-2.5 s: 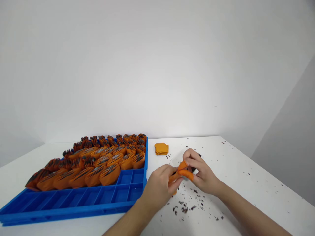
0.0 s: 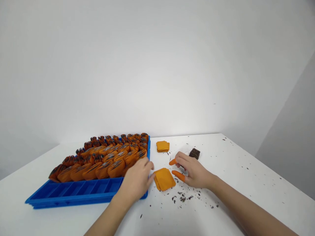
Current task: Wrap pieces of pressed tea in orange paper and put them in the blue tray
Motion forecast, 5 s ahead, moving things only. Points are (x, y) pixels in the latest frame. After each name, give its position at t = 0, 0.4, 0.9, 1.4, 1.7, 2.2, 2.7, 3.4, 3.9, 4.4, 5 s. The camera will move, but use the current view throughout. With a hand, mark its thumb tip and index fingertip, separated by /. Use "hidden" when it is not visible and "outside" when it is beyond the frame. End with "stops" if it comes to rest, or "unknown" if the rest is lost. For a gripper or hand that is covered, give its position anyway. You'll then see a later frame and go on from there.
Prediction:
orange paper pouch: (165, 178) (167, 170) (163, 167) (164, 158) (163, 164) (161, 165) (163, 167) (163, 172) (164, 173) (151, 166) (153, 164)
dark pressed tea piece: hidden hidden hidden hidden hidden hidden hidden hidden (190, 158) (187, 163) (184, 153)
left hand: (150, 173)/(151, 171) (166, 180)/(166, 182) (165, 170)/(168, 166) (163, 165)/(164, 170) (167, 171)/(169, 170) (167, 170)/(169, 173) (171, 174)/(170, 169) (172, 180)/(175, 177) (164, 179)/(172, 177) (160, 171)/(161, 170) (164, 170)/(161, 166)
right hand: (175, 171)/(172, 166) (175, 171)/(174, 166) (172, 168)/(174, 170) (170, 171)/(173, 169) (169, 175)/(173, 175) (174, 167)/(175, 169) (171, 172)/(174, 175) (172, 180)/(177, 173) (186, 158)/(187, 157) (186, 164)/(185, 160) (187, 147)/(187, 148)

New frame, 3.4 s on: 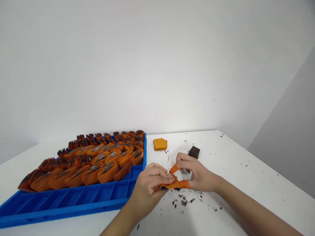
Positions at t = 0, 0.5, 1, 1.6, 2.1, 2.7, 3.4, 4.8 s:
orange paper pouch: (169, 184) (170, 182) (158, 174) (158, 173) (158, 173) (159, 174) (156, 174) (145, 160)
dark pressed tea piece: hidden (190, 157) (186, 162) (185, 152) (157, 164) (158, 168) (158, 169) hidden
left hand: (173, 185)/(177, 182) (163, 183)/(174, 180) (160, 173)/(161, 172) (164, 173)/(161, 168) (167, 174)/(157, 164) (166, 175)/(157, 163) (165, 173)/(158, 170) (173, 191)/(170, 196)
right hand: (174, 185)/(179, 176) (186, 157)/(186, 155) (185, 163)/(184, 159) (187, 145)/(187, 147) (161, 157)/(166, 157) (165, 170)/(162, 162) (163, 169)/(164, 168) (155, 150)/(156, 153)

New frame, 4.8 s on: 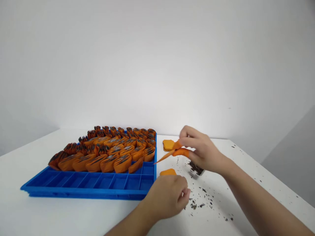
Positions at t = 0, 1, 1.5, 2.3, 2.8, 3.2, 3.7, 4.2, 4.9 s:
orange paper pouch: (167, 155) (139, 158) hidden hidden hidden hidden hidden hidden hidden
orange paper pouch: (168, 173) (168, 173) (174, 178) (169, 158) (174, 155) (177, 169) (181, 178) (184, 173) (177, 169)
left hand: (185, 191)/(183, 195) (192, 209)/(183, 202) (176, 187)/(172, 179) (162, 163)/(165, 162) (168, 158)/(170, 160) (176, 167)/(178, 160) (184, 180)/(188, 183) (181, 174)/(182, 182) (179, 169)/(173, 166)
right hand: (176, 147)/(176, 151) (140, 160)/(142, 153) (184, 165)/(182, 169) (181, 169)/(177, 156) (183, 157)/(184, 155) (186, 175)/(186, 166) (194, 179)/(193, 178) (203, 167)/(199, 154) (196, 154)/(197, 153)

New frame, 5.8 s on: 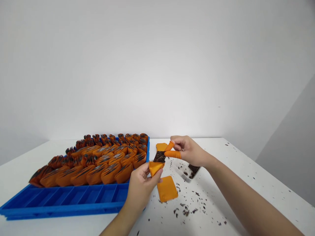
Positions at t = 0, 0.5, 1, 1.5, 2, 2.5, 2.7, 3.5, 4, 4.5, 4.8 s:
orange paper pouch: (156, 168) (156, 168) (156, 168) (158, 171) (146, 162) (122, 175) (122, 174) (123, 175) (121, 176) (123, 174) (123, 174)
dark pressed tea piece: (159, 157) (158, 158) (158, 161) (160, 165) hidden hidden hidden hidden hidden hidden hidden
left hand: (163, 169)/(162, 168) (162, 168)/(161, 168) (161, 168)/(162, 164) (162, 170)/(164, 174) (173, 194)/(173, 195) (180, 210)/(172, 207) (180, 211)/(172, 207) (180, 210)/(174, 203) (180, 212)/(173, 207) (174, 201)/(168, 189) (170, 197)/(166, 192)
right hand: (165, 155)/(179, 153) (163, 157)/(173, 156) (164, 165)/(163, 163) (163, 170)/(165, 164) (158, 153)/(159, 158) (129, 168)/(129, 169) (128, 168)/(130, 168) (128, 171)/(132, 172) (128, 173)/(127, 171) (166, 151)/(165, 154) (173, 157)/(171, 159)

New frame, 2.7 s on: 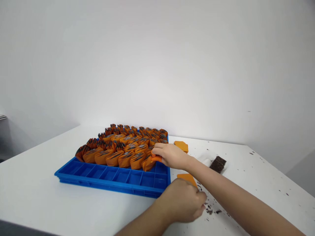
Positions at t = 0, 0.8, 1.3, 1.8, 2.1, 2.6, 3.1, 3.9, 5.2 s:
orange paper pouch: (187, 179) (187, 179) (187, 179) (193, 184) (192, 183) (189, 172) (188, 163) (192, 162) (194, 170)
left hand: (205, 206)/(196, 201) (204, 205)/(198, 199) (204, 208)/(196, 202) (198, 196)/(190, 184) (193, 192)/(187, 187) (179, 176)/(183, 174) (189, 166)/(187, 163) (191, 163)/(190, 171) (192, 169)/(191, 177)
right hand: (154, 158)/(155, 158) (153, 160)/(156, 162) (154, 162)/(153, 160) (194, 147)/(193, 150) (200, 155)/(198, 156) (200, 178)/(193, 166) (195, 162)/(196, 163) (199, 177)/(194, 168) (218, 167)/(221, 157)

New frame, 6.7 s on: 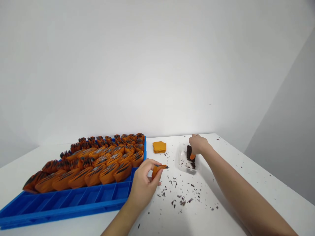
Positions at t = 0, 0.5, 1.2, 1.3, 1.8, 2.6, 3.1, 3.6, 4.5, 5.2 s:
dark pressed tea piece: (190, 152) (189, 150) (187, 151) (187, 151) (187, 151) (188, 152) (162, 160) (161, 163) (161, 166) (158, 164)
left hand: (162, 168)/(160, 174) (161, 167)/(160, 172) (162, 169)/(159, 174) (162, 169)/(159, 174) (163, 169)/(158, 175) (164, 173)/(156, 165) (166, 174)/(156, 164) (167, 177)/(157, 165) (167, 176)/(159, 167) (163, 170)/(159, 168)
right hand: (190, 149)/(191, 144) (190, 148)/(190, 144) (189, 146)/(186, 148) (188, 147)/(185, 149) (189, 148)/(187, 148) (190, 148)/(191, 147) (172, 154)/(174, 156) (176, 158)/(174, 160) (168, 163)/(168, 164) (173, 169)/(166, 173)

